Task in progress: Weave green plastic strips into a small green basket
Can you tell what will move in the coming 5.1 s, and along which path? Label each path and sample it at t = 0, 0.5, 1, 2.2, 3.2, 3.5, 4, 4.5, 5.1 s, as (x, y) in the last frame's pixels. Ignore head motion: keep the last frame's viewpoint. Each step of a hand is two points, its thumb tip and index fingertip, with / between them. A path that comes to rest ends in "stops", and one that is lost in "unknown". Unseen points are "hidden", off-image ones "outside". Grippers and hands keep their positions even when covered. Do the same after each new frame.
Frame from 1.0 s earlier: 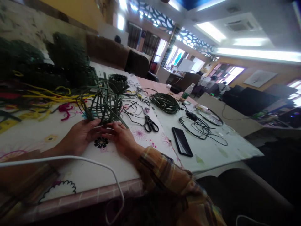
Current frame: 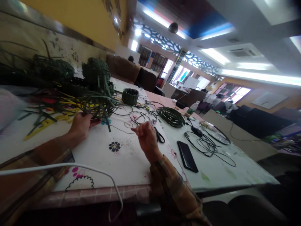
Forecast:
partly woven green basket: (98, 105) (106, 111) (109, 114) (121, 127) (116, 124) (117, 122) (119, 121) (117, 126) (118, 124)
long thin green plastic strip: (125, 130) (139, 126) (139, 128) hidden hidden hidden hidden hidden hidden
left hand: (97, 114)/(96, 111) (104, 120)/(102, 114) (107, 124)/(105, 118) (117, 137)/(117, 129) (107, 128)/(103, 124) (108, 128)/(103, 122) (110, 134)/(107, 125) (110, 138)/(108, 137) (107, 136)/(108, 136)
right hand: (147, 121)/(145, 131) (145, 126)/(144, 125) (117, 131)/(114, 134) (118, 136)/(117, 136) (120, 137)/(116, 136) (120, 138)/(115, 137) (122, 137)/(118, 139) (123, 135)/(120, 138) (117, 138)/(115, 138)

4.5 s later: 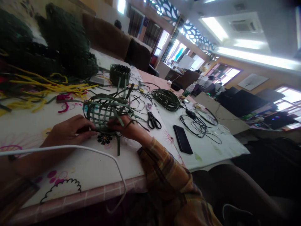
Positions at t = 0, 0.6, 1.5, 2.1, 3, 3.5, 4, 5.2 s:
partly woven green basket: (104, 113) (105, 112) (85, 95) (51, 79) (97, 101) (95, 102) (93, 105) (88, 97)
long thin green plastic strip: hidden hidden (133, 104) (128, 104) (119, 149) (118, 149) (114, 164) (115, 155)
left hand: (96, 129)/(95, 128) (91, 129)/(92, 127) (79, 111)/(74, 109) (38, 90)/(32, 89) (88, 104)/(87, 107) (85, 103)/(86, 107) (82, 102)/(84, 107) (80, 104)/(78, 110)
right hand: (114, 124)/(110, 127) (105, 129)/(104, 128) (110, 120)/(111, 116) (175, 96)/(174, 105) (107, 109)/(105, 108) (111, 106)/(106, 95) (108, 112)/(106, 112) (108, 114)/(102, 111)

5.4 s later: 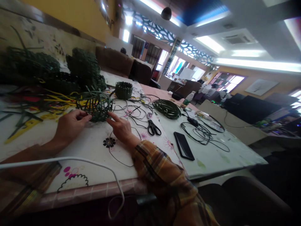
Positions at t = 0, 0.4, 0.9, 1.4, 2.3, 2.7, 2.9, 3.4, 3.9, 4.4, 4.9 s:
partly woven green basket: (97, 108) (97, 107) (101, 106) (106, 106) (108, 109) (106, 112) (106, 112) (107, 113) (106, 114) stops
long thin green plastic strip: (118, 159) (117, 160) (117, 160) (120, 156) (116, 158) (116, 161) (116, 161) (117, 162) (117, 163) (117, 164) (113, 166)
left hand: (91, 116)/(87, 116) (96, 116)/(96, 113) (90, 111)/(89, 106) (98, 113)/(99, 108) (100, 111)/(98, 111) (99, 113)/(96, 114) (99, 114)/(96, 115) (101, 116)/(98, 116) (101, 118)/(97, 118) stops
right hand: (114, 123)/(107, 120) (111, 123)/(105, 122) (117, 116)/(111, 115) (119, 113)/(114, 112) (121, 110)/(115, 110) (120, 115)/(116, 115) (118, 115)/(116, 117) (114, 115)/(117, 120) (113, 117)/(114, 114) stops

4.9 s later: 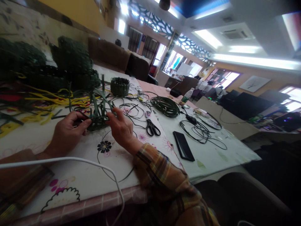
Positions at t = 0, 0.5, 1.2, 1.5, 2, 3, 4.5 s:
partly woven green basket: (98, 116) (98, 116) (100, 114) (103, 110) (102, 110) (106, 110) (107, 118)
long thin green plastic strip: (108, 175) (111, 171) (114, 171) (116, 168) (114, 170) (115, 171) (105, 185)
left hand: (91, 120)/(87, 121) (93, 121)/(88, 119) (94, 121)/(93, 115) (90, 118)/(89, 111) (91, 120)/(93, 114) (95, 115)/(92, 111) (102, 125)/(102, 123)
right hand: (108, 120)/(106, 115) (109, 118)/(107, 118) (111, 117)/(111, 117) (116, 114)/(116, 115) (114, 116)/(114, 116) (111, 118)/(113, 121) (114, 121)/(117, 128)

